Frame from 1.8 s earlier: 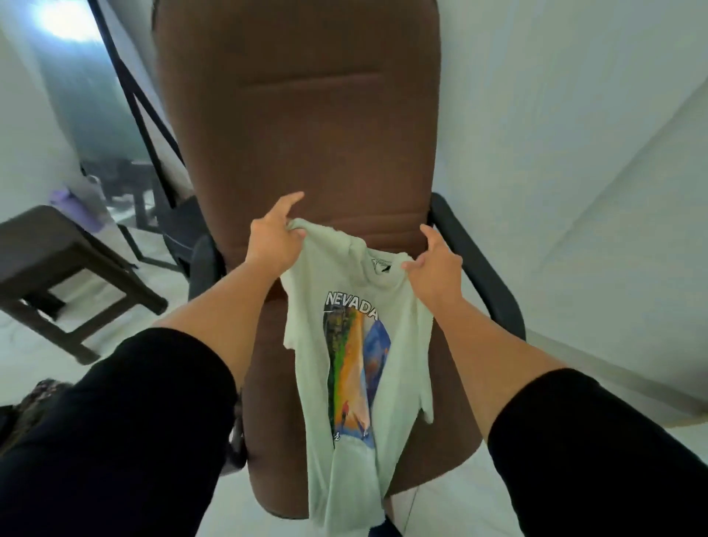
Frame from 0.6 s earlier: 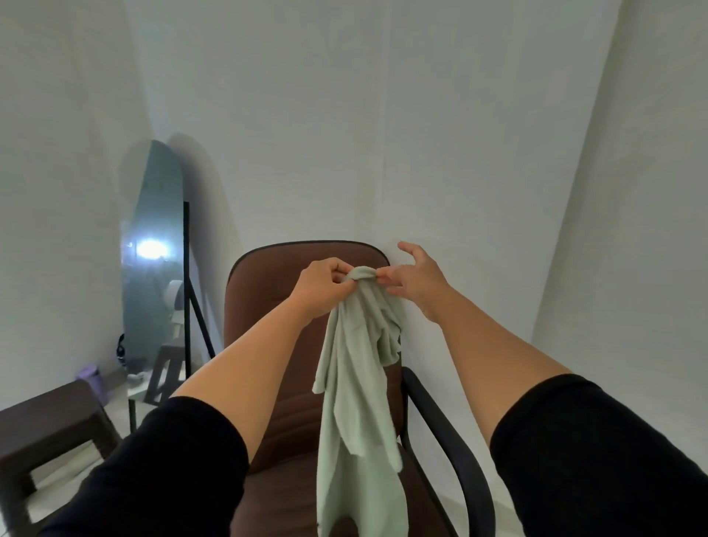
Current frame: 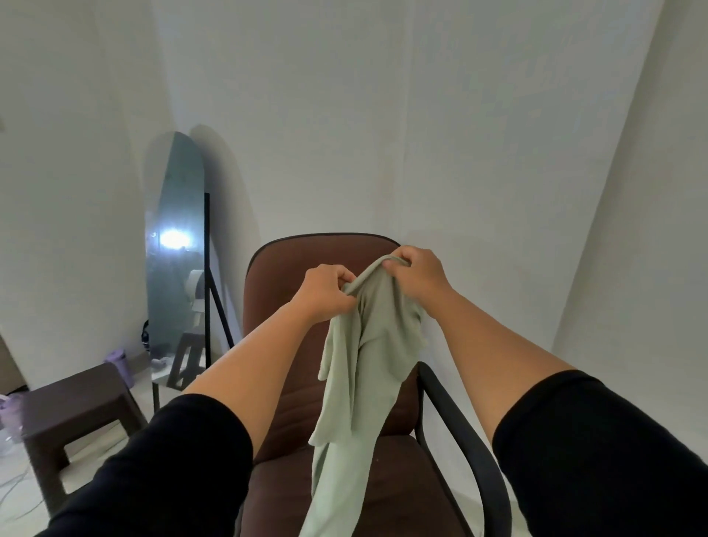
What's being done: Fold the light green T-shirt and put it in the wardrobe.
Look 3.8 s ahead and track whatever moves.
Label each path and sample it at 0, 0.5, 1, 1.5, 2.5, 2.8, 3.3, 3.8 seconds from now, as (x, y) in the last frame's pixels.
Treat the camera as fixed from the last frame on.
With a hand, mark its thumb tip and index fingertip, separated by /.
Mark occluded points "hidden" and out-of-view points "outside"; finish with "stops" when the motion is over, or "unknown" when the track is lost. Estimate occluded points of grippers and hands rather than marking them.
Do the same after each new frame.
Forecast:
light green T-shirt: (360, 382) (350, 355) (338, 387) (397, 383) (353, 486) (370, 512) outside (361, 509)
left hand: (351, 300)/(358, 286) (326, 269)/(335, 263) (308, 301)/(323, 296) (324, 318)/(315, 314) (300, 340)/(324, 333) (320, 397)/(340, 360) (323, 464)/(346, 426) (335, 402)/(347, 395)
right hand: (386, 260)/(386, 267) (394, 325)/(405, 326) (419, 295)/(420, 306) (434, 259)/(423, 257) (438, 306)/(428, 305) (480, 342)/(458, 329) (546, 369)/(500, 343) (427, 377)/(404, 366)

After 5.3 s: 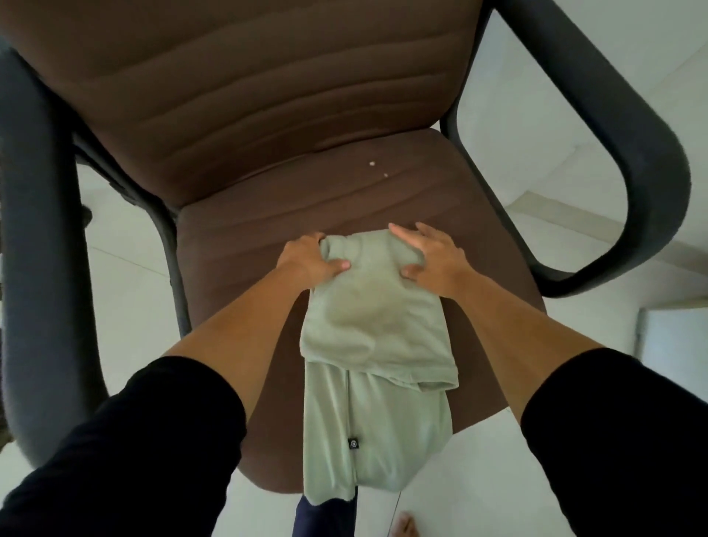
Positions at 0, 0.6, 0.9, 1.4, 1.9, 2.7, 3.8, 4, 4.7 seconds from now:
light green T-shirt: (376, 357) (374, 259) (373, 311) (377, 322) (374, 322) (374, 321) (374, 321) (378, 323) (373, 319)
left hand: (349, 261)/(322, 233) (336, 141)/(337, 128) (320, 265)/(329, 251) (335, 319)/(324, 327) (314, 259)/(311, 271) (321, 260)/(316, 271) (352, 264)/(354, 249) (363, 270)/(371, 259) (311, 238)/(308, 230)
right hand: (403, 269)/(393, 222) (444, 131)/(428, 113) (431, 266)/(413, 229) (417, 343)/(436, 312) (431, 284)/(441, 277) (432, 279)/(441, 279) (430, 253)/(421, 239) (433, 254)/(424, 241) (450, 258)/(450, 243)

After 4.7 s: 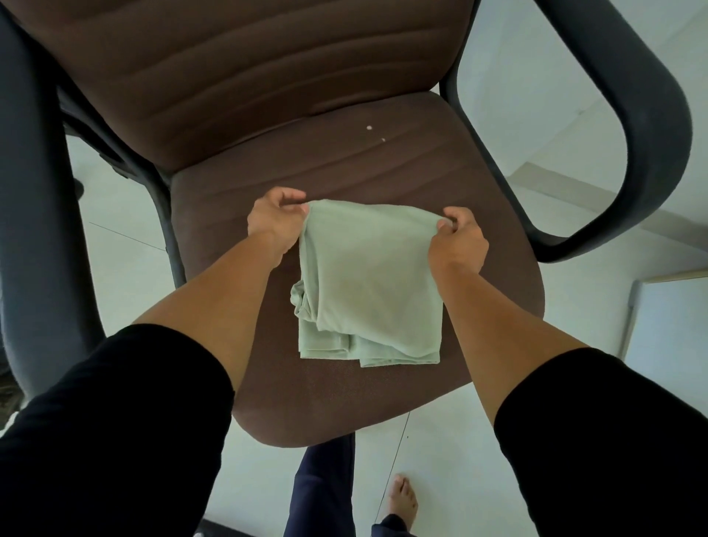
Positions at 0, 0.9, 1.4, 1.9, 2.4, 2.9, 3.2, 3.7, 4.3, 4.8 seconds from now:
light green T-shirt: (370, 282) (372, 291) (374, 282) (399, 331) outside outside hidden hidden outside hidden
left hand: (307, 201)/(304, 193) (266, 353)/(267, 343) (370, 313)/(334, 264) (397, 369)/(355, 298) outside outside unknown
right hand: (447, 220)/(448, 207) (459, 348)/(466, 304) (387, 312)/(428, 266) (422, 357)/(437, 307) outside unknown

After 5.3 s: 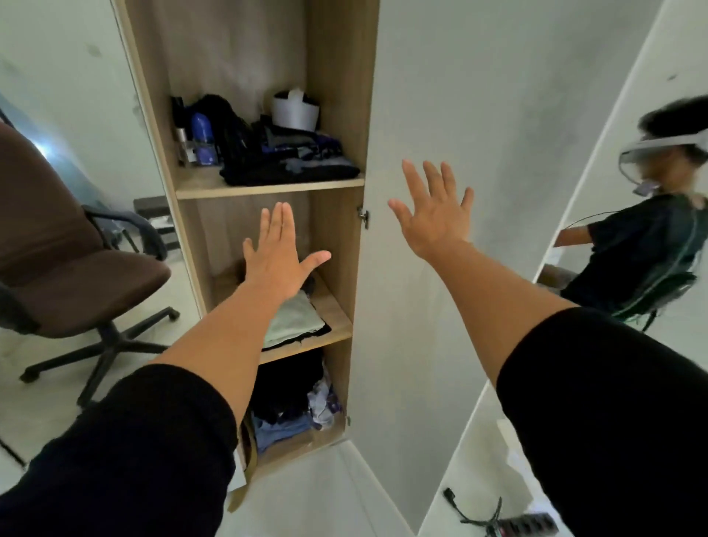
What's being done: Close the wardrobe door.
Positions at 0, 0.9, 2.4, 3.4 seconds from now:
white wardrobe door: (481, 221) (481, 221) (303, 193) (291, 166)
left hand: (328, 249)/(284, 201) (566, 234)/(533, 155) (225, 221)/(207, 149) (189, 198)/(169, 135)
right hand: (397, 195)/(410, 156) (609, 94)/(663, 16) (204, 90)/(217, 16) (192, 113)/(181, 59)

